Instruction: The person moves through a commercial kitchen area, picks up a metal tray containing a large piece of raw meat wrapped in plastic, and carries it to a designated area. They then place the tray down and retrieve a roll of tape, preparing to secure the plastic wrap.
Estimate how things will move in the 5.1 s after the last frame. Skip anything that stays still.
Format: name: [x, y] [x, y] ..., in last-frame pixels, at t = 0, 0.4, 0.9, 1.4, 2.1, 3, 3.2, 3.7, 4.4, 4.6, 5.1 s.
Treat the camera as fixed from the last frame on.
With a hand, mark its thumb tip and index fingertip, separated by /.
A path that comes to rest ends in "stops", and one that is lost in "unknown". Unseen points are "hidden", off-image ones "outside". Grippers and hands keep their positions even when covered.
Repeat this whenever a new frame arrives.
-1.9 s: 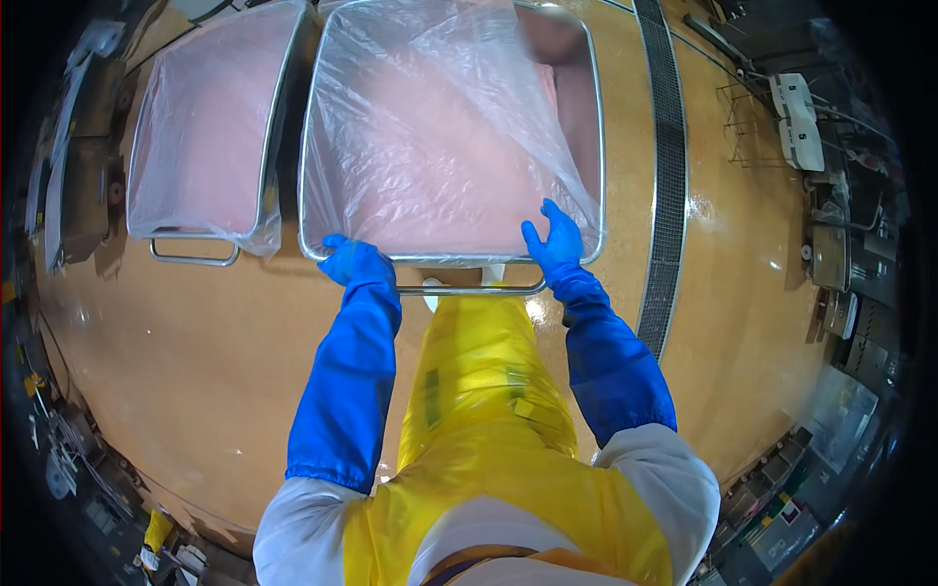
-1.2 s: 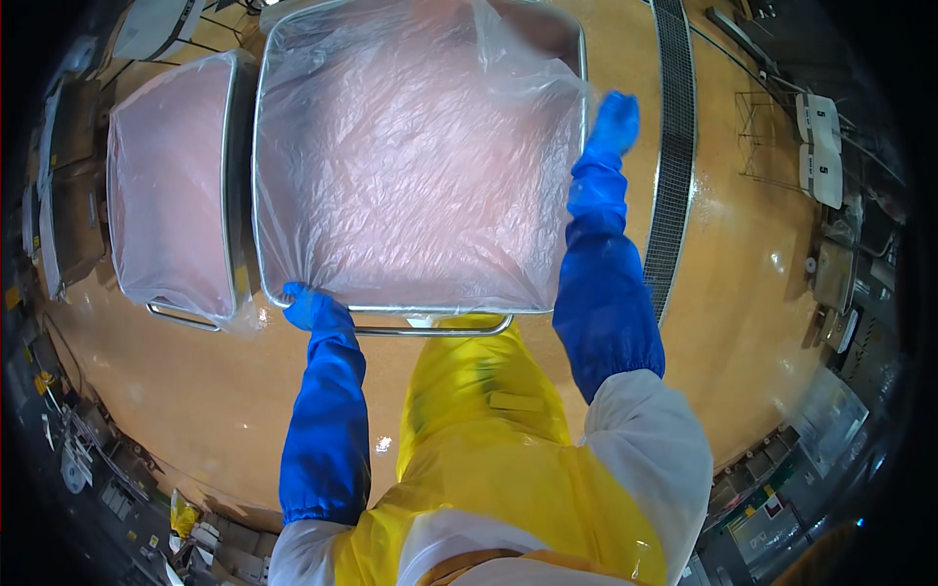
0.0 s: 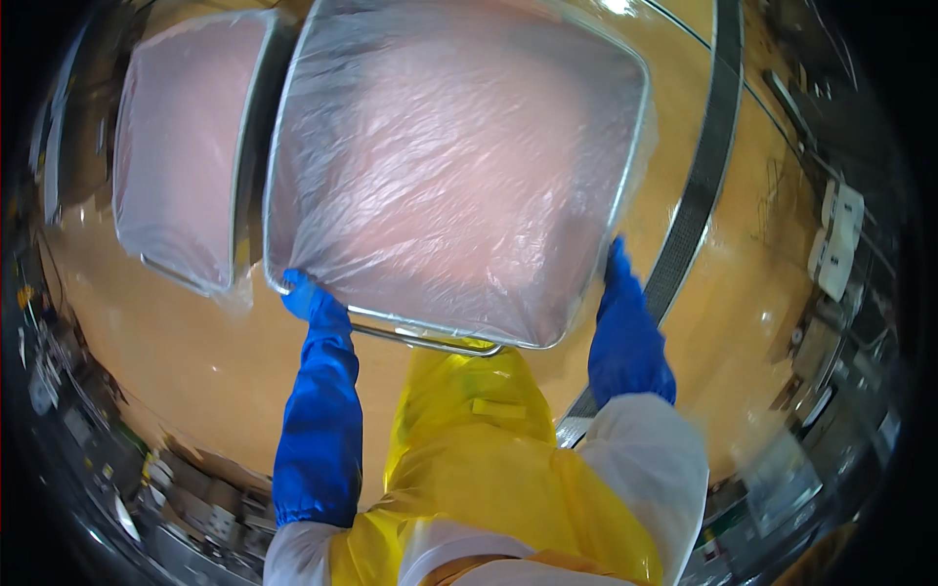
clear plastic cover sheet: [454, 173] [392, 214] [392, 214] hidden hidden hidden hidden hidden hidden hidden hidden
left hand: [291, 270]/[293, 269] [318, 322]/[317, 319] [396, 445]/[411, 439] [406, 463]/[417, 449] [402, 461]/[401, 450] [441, 511]/[440, 499] [447, 512]/[443, 503] [496, 516]/[493, 510] [484, 538]/[488, 536] [481, 541]/[483, 537] [461, 547]/[461, 545]
right hand: [626, 229]/[609, 229] [529, 351]/[535, 342] [398, 340]/[404, 327] [334, 386]/[336, 375] [296, 443]/[292, 436] [371, 498]/[370, 494] [389, 515]/[388, 511] [434, 541]/[433, 537] [430, 532]/[428, 527] [432, 550]/[433, 547] [410, 538]/[410, 536]

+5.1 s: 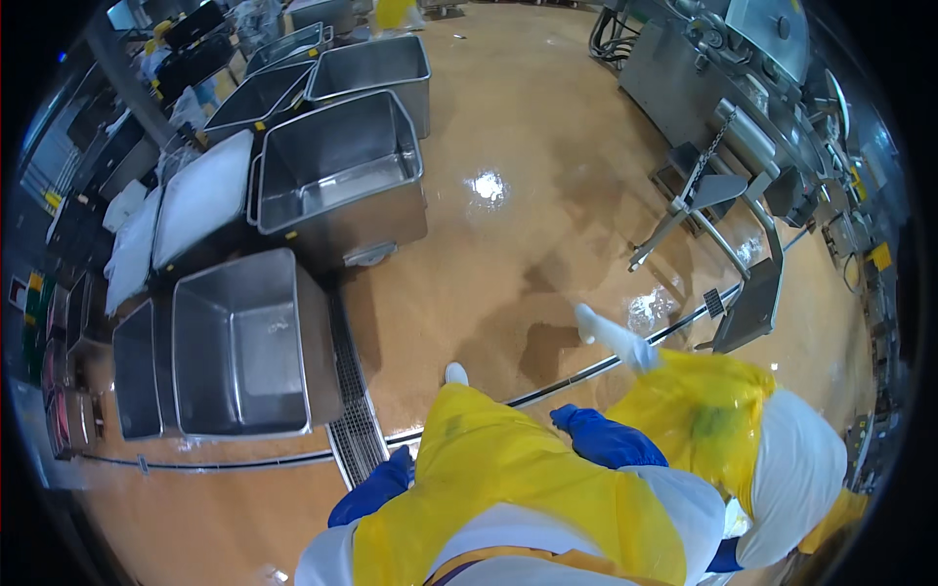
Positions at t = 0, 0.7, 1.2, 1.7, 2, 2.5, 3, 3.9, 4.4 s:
left hand: [402, 440]/[409, 447] [395, 273]/[402, 290] [402, 211]/[407, 228] [387, 191]/[398, 206] [357, 198]/[346, 197] [342, 238]/[327, 228] [335, 224]/[329, 221] stops
right hand: [548, 412]/[551, 419] [521, 297]/[524, 301] [514, 197]/[517, 205] [488, 235]/[495, 242] [463, 203]/[468, 207] [424, 194]/[429, 187] [421, 203]/[424, 197] [416, 206]/[421, 206] [419, 203]/[423, 206]

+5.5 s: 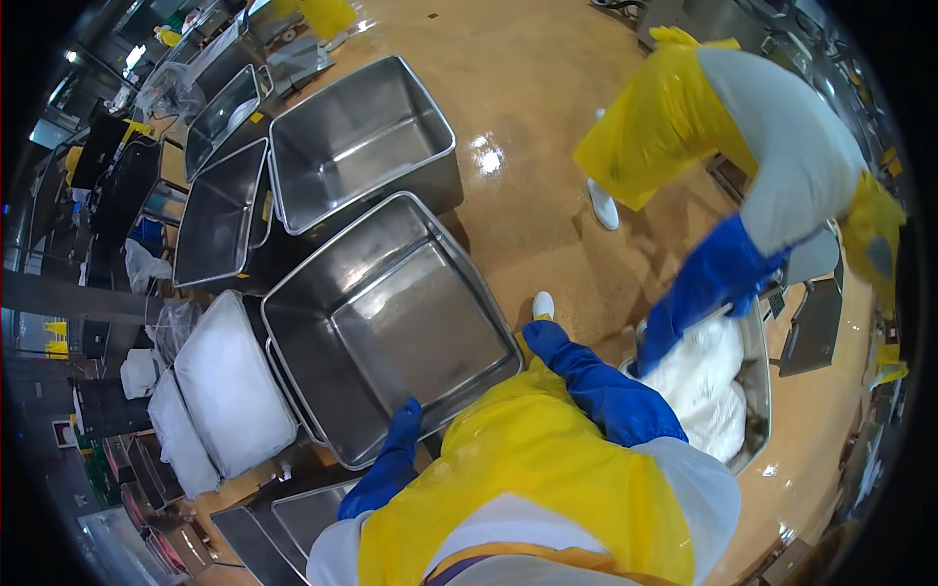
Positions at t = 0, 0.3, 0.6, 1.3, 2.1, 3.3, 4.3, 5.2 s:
left hand: [413, 403]/[412, 411] [439, 328]/[430, 326] [469, 276]/[468, 274] [506, 284]/[498, 296] [489, 162]/[491, 180] [422, 70]/[432, 82] [379, 60]/[386, 70] [342, 117]/[342, 126]
right hand: [526, 336]/[527, 338] [569, 296]/[571, 304] [587, 299]/[589, 310] [597, 208]/[601, 215] [579, 140]/[579, 146] [474, 46]/[480, 51] [432, 33]/[438, 36] [398, 32]/[407, 32]

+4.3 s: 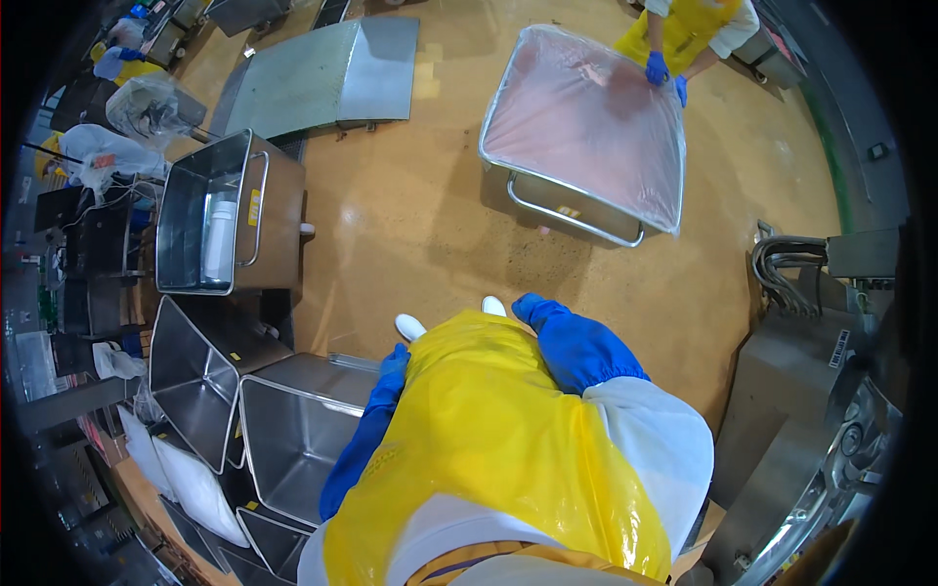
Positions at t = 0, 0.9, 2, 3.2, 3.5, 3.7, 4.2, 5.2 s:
left hand: [404, 345]/[408, 352] [336, 354]/[333, 359] [310, 253]/[316, 268] [331, 319]/[342, 320] [342, 319]/[352, 319] [356, 318]/[363, 322] [354, 320]/[362, 322] [380, 283]/[386, 295]
right hand: [514, 306]/[519, 308] [460, 304]/[474, 307] [414, 237]/[424, 244] [339, 216]/[351, 212] [320, 217]/[333, 210] [316, 226]/[325, 218] [287, 247]/[296, 242] [302, 193]/[310, 186]

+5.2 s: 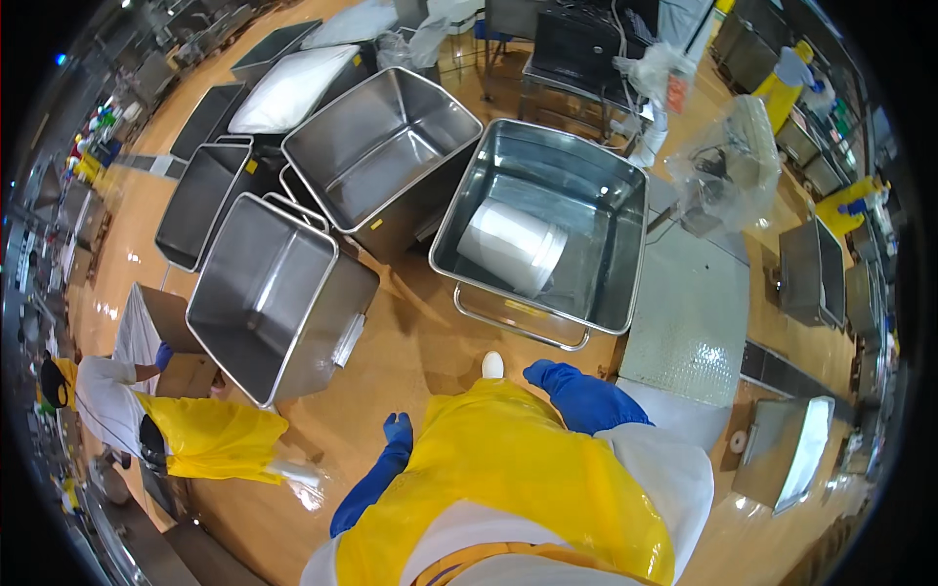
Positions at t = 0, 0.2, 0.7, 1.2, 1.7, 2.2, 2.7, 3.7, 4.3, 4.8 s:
clear plastic bag with pale yellow contents: hidden hidden hidden hidden hidden hidden hidden [750, 76] [647, 106] [260, 433]
left hand: [402, 413]/[393, 410] [406, 412]/[392, 408] [427, 438]/[427, 436] [425, 438]/[428, 434] [434, 433]/[436, 427] [429, 437]/[430, 435] [426, 431]/[427, 432] [476, 420]/[461, 409] [421, 449]/[431, 443] [281, 496]/[268, 484]
right hand: [524, 371]/[532, 376] [513, 372]/[519, 375] [537, 404]/[545, 405] [522, 394]/[528, 394] [535, 398]/[539, 401] [537, 381]/[539, 382] [662, 227]/[671, 219] [746, 69]/[776, 72] [648, 114]/[642, 86] [269, 444]/[260, 443]

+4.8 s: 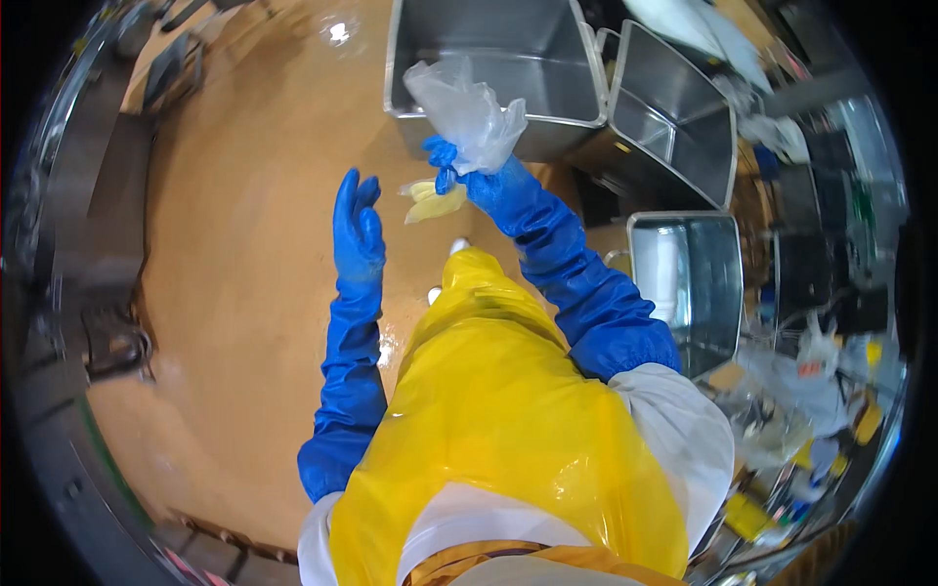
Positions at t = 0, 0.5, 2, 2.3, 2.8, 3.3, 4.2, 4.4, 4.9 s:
clear plastic bag with pale yellow contents: [457, 139] [283, 49] outside outside outside outside outside outside outside
left hand: [368, 207]/[352, 176] [250, 74]/[299, 77] outside outside outside outside outside outside unknown
right hand: [451, 158]/[438, 144] [271, 32]/[264, 50] outside outside outside outside outside outside outside

